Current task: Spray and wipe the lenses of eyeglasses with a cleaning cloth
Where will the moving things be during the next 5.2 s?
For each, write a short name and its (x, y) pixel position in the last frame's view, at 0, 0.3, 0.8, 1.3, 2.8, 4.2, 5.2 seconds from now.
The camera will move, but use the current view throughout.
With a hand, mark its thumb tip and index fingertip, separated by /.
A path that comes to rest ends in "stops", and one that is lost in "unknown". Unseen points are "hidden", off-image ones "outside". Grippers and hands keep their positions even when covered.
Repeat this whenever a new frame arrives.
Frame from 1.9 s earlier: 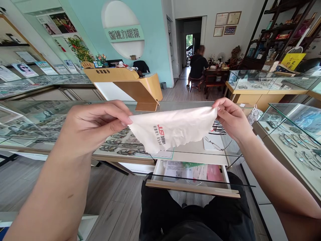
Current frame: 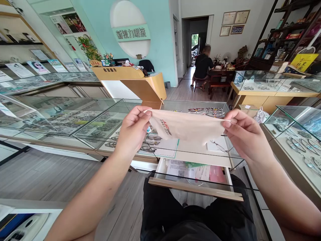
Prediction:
cream cleaning cloth: (187, 129) (187, 136) (183, 128) (179, 146) (173, 207) (196, 158) (195, 160)
left hand: (153, 112)/(150, 112) (151, 114)/(150, 113) (156, 117)/(156, 116) (159, 114)/(159, 116) (170, 181)/(175, 166) (180, 158)/(178, 152) (174, 158)/(173, 158)
right hand: (224, 121)/(225, 124) (222, 119)/(224, 121) (210, 121)/(213, 124) (207, 166)/(209, 166) (174, 177)/(179, 179) (200, 140)/(204, 141) (207, 144)/(211, 145)

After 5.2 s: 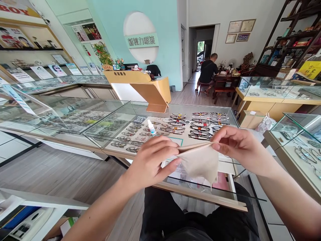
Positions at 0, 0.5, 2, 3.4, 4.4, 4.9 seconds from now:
cream cleaning cloth: (200, 161) (194, 158) (183, 153) (201, 132) (205, 135) (203, 136)
thin round-framed eyeglasses: hidden hidden (222, 147) (212, 119) (209, 122) (206, 126)
left hand: (179, 158)/(179, 159) (177, 145)/(170, 148) (180, 141)/(179, 145) (205, 126)/(199, 131) (210, 133)/(211, 130) (209, 137)/(206, 138)
right hand: (212, 146)/(215, 148) (208, 142)/(211, 145) (222, 142)/(223, 144) (212, 119)/(210, 122) (209, 124)/(208, 126) (207, 128)/(207, 131)

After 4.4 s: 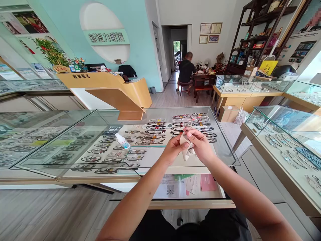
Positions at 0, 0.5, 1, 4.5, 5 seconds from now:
thin round-framed eyeglasses: (188, 130) (186, 135) (187, 138) hidden hidden
left hand: (190, 143)/(191, 138) (190, 148)/(188, 147) (189, 146)/(189, 145) unknown
right hand: (188, 133)/(187, 135) (186, 138)/(187, 140) (189, 142)/(186, 145) outside (110, 237)/(113, 228)

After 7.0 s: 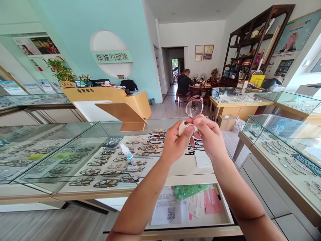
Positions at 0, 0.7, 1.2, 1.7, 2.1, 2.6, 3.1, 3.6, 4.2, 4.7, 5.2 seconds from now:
cream cleaning cloth: (184, 129) (169, 138) (171, 137) (159, 152) (154, 153) (159, 152) (162, 146) (159, 145) (160, 143) (160, 133) (171, 162)
thin round-framed eyeglasses: (194, 118) (183, 127) (183, 131) (177, 135) (175, 137) (177, 139) (177, 139) (174, 139) (176, 139) (189, 127) (194, 124)
left hand: (194, 125)/(195, 126) (167, 120)/(173, 129) (181, 131)/(184, 128) (172, 124)/(175, 134) (180, 135)/(176, 131) (175, 138)/(180, 130) (168, 124)/(173, 132) (168, 123)/(176, 129) (165, 121)/(176, 127) (174, 129)/(170, 137) (176, 163)/(178, 162)
right hand: (193, 121)/(190, 128) (186, 134)/(181, 138) (185, 133)/(184, 140) (179, 139)/(177, 143) (177, 140)/(175, 143) (180, 139)/(180, 142) (178, 138)/(177, 141) (174, 140)/(174, 143) (174, 140)/(175, 145) (193, 127)/(191, 135) (198, 124)/(196, 130)

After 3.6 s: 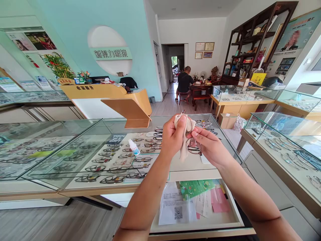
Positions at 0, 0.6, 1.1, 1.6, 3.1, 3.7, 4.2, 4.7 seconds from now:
cream cleaning cloth: (185, 134) (184, 132) (180, 124) (181, 157) (176, 158) stops
thin round-framed eyeglasses: (191, 132) (192, 131) (206, 120) (210, 117) (200, 127) (205, 120) (211, 117) (212, 118)
left hand: (185, 116)/(190, 122) (183, 114)/(190, 120) (189, 123)/(184, 131) (185, 158)/(185, 158) unknown
right hand: (192, 132)/(189, 136) (193, 132)/(191, 137) (211, 120)/(208, 127) (215, 117)/(212, 123) (203, 123)/(201, 133) (209, 119)/(205, 127) (215, 115)/(210, 122) (217, 114)/(213, 122)

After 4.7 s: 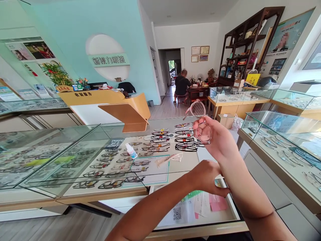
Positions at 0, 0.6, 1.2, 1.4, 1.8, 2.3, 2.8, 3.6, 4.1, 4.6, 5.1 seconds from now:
thin round-framed eyeglasses: (200, 120) (204, 116) (204, 117) (203, 117) (185, 137) (180, 142) (181, 136) (185, 130) (193, 130) (197, 118) (204, 112)
left hand: (229, 192)/(228, 181) (226, 176)/(221, 171) (226, 173)/(221, 168) (232, 183)/(221, 170) (230, 187)/(218, 170) (231, 187)/(220, 172) (228, 185)/(222, 176) (230, 188)/(224, 172) (230, 191)/(232, 175) (237, 179)/(235, 180) (248, 192)/(236, 178)
right hand: (204, 116)/(202, 123) (208, 113)/(209, 114) (207, 115)/(207, 114) (206, 114)/(206, 116) (184, 133)/(186, 142) (190, 137)/(183, 151) (193, 166)/(179, 142) (188, 148)/(190, 130) (194, 148)/(198, 128) (200, 134)/(205, 116) (204, 128)/(211, 112)

